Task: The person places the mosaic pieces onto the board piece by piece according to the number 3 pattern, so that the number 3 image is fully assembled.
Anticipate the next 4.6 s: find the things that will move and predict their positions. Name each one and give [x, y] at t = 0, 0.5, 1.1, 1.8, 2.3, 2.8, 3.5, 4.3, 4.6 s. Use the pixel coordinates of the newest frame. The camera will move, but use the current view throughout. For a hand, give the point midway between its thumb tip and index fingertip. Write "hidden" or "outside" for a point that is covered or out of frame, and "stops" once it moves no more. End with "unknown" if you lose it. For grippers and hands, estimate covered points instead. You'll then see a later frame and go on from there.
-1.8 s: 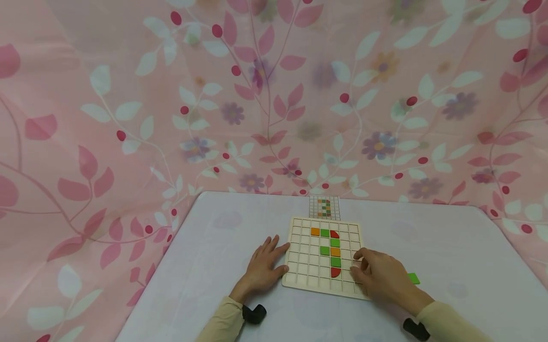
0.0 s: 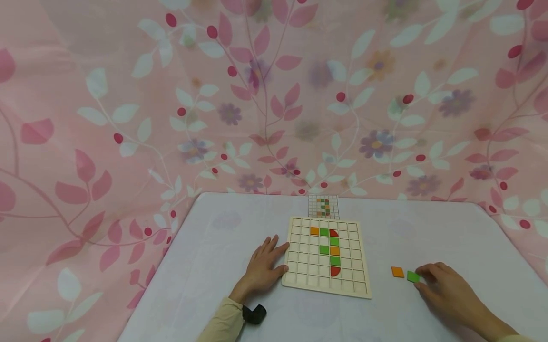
green square mosaic tile: [414, 276] [415, 278] [401, 276] [370, 267] [358, 264] [341, 261] [325, 268] stops
right hand: [416, 282] [421, 283] [405, 280] [374, 273] [360, 268] [345, 265] [328, 273] stops

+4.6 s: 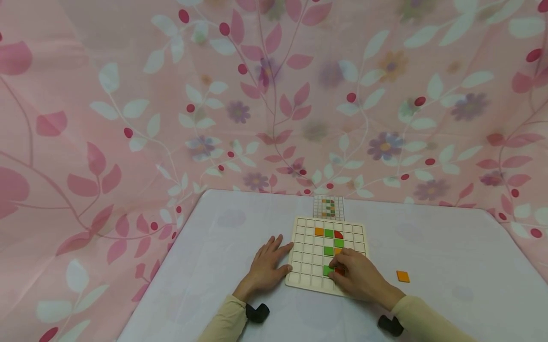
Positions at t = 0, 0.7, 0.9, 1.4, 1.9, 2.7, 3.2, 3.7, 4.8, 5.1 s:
orange square mosaic tile: [402, 276] [402, 276] [402, 276] [402, 276] [403, 276] [404, 276] [403, 277] [402, 275] [368, 271] [359, 271]
right hand: [328, 275] [328, 275] [327, 275] [327, 275] [352, 263] [396, 275] [403, 280] [403, 279] [367, 276] [359, 276]

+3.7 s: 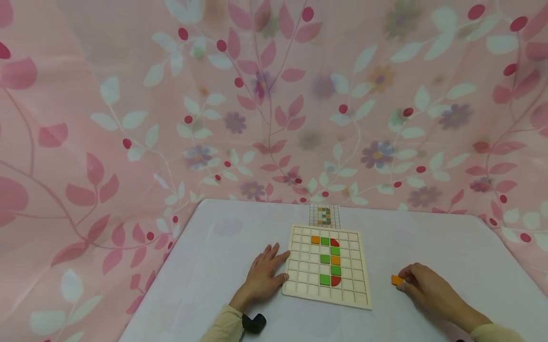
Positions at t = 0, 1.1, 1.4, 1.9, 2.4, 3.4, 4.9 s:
orange square mosaic tile: [397, 280] [364, 276] [354, 277] [340, 276] [324, 277] [313, 277] [313, 278]
right hand: [399, 284] [363, 282] [355, 282] [340, 280] [324, 282] [311, 283] [312, 284]

